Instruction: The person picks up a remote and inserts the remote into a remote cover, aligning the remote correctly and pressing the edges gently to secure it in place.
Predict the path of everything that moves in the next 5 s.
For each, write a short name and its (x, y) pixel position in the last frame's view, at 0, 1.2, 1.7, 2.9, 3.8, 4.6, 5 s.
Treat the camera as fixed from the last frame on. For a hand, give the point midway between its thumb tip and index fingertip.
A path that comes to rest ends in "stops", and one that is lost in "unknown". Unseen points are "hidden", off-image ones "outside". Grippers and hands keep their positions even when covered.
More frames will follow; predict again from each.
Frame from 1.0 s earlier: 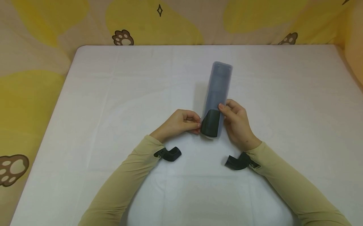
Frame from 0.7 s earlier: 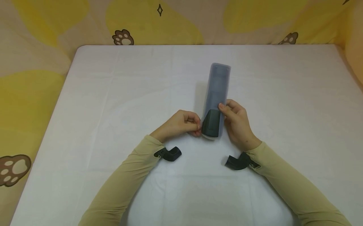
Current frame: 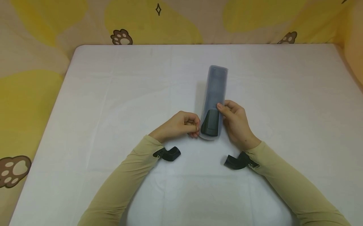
black remote control: (214, 103) (218, 99) (217, 100) (211, 103) (207, 104) (203, 104) (199, 105)
translucent silicone remote cover: (214, 102) (218, 98) (217, 99) (211, 102) (207, 103) (203, 103) (199, 104)
left hand: (195, 129) (201, 135) (199, 133) (197, 120) (198, 112) stops
right hand: (215, 105) (217, 102) (215, 103) (212, 106) (212, 107) (207, 110) (203, 112)

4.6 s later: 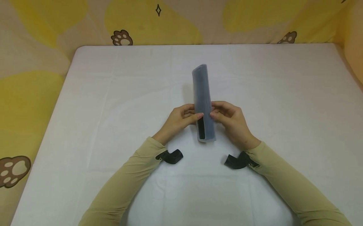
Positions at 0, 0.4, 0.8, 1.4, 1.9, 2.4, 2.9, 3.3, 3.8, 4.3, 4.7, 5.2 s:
black remote control: (203, 104) (199, 105) (199, 105) (203, 104) (201, 105) (201, 104) (200, 105) (200, 105) (201, 105) (200, 106) (201, 105) (202, 96)
left hand: (199, 112) (200, 112) (200, 114) (198, 110) (195, 108) (194, 107) (194, 107) (194, 107) (193, 108) (193, 108) (193, 108) (194, 98)
right hand: (207, 110) (204, 112) (203, 114) (203, 112) (205, 112) (206, 112) (205, 112) (205, 112) (205, 113) (205, 113) (206, 112) (207, 103)

